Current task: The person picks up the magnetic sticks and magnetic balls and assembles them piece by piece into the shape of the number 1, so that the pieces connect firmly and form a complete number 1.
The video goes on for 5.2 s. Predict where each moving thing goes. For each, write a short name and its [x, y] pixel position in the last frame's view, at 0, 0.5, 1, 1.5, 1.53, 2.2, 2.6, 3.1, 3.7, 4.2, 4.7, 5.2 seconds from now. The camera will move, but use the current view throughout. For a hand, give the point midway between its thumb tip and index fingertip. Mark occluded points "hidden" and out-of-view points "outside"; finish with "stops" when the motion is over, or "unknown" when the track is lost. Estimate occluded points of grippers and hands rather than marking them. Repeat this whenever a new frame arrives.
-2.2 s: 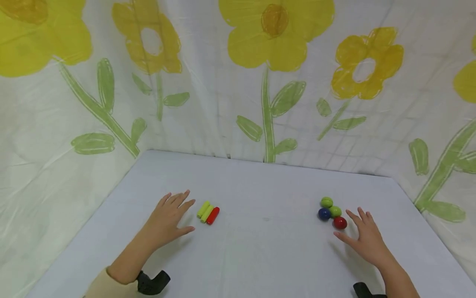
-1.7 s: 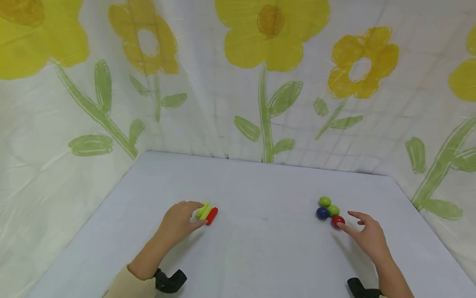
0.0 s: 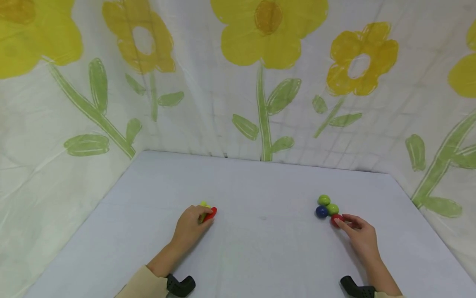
red magnetic stick: [210, 214] [210, 216] [212, 216] [214, 218] [214, 218] [218, 216] [229, 217] [246, 222] [259, 221] [262, 223] stops
left hand: [209, 217] [208, 218] [209, 217] [211, 220] [211, 220] [215, 218] [227, 219] [244, 223] [256, 222] [259, 223] stops

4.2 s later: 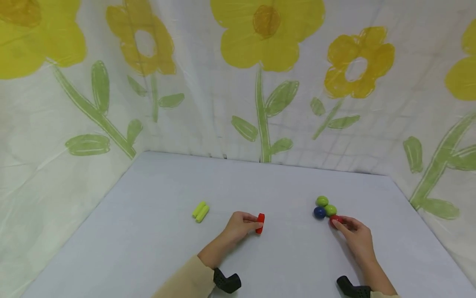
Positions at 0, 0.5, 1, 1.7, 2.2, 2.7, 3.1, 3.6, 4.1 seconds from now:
red magnetic ball: [335, 221] [336, 221] [336, 221] [340, 218] [337, 214] [322, 206] [302, 203] [282, 201] [269, 202]
right hand: [335, 220] [334, 220] [335, 220] [340, 216] [334, 212] [319, 204] [298, 202] [278, 200] [264, 201]

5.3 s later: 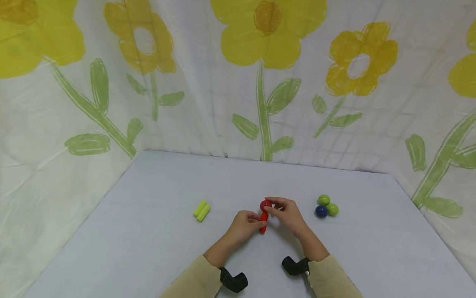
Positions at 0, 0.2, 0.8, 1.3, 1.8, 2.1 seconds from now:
right hand: [262, 204] [264, 204] [263, 203] [263, 205] [263, 206] [275, 205]

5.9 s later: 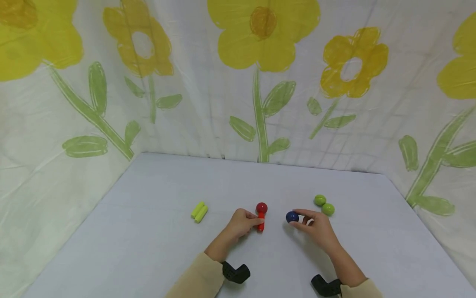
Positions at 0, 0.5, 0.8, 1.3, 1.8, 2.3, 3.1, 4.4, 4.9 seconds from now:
blue magnetic ball: [292, 218] [280, 221] [272, 225] [265, 234] stops
left hand: [258, 223] [258, 221] [258, 221] [258, 221] [258, 220] [258, 220] [259, 220] [202, 209] [199, 216]
right hand: [290, 217] [276, 221] [269, 226] [262, 234] stops

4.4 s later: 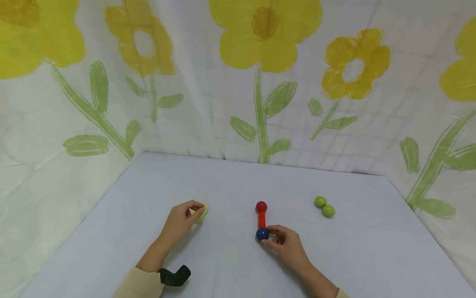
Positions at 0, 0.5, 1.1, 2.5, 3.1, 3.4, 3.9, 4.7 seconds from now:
red magnetic stick: [262, 220] [262, 220] [262, 220] [262, 218] [262, 214] stops
blue magnetic ball: [262, 235] [262, 235] [263, 234] [263, 233] [263, 227] [262, 225] stops
yellow-green magnetic stick: [202, 214] [201, 214] [202, 215] [206, 217] [217, 220] [233, 226] [247, 234] [255, 236]
left hand: [202, 210] [199, 216] [201, 218] [203, 219] [215, 222] [231, 226] [245, 233] [253, 236]
right hand: [260, 236] [260, 236] [260, 236] [261, 232] [261, 227] [261, 224] stops

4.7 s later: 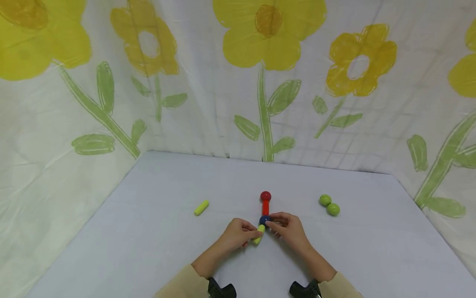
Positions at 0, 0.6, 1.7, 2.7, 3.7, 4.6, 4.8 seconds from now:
right hand: [264, 221] [265, 220] [264, 220] [266, 219] [297, 204] [331, 202] [332, 204]

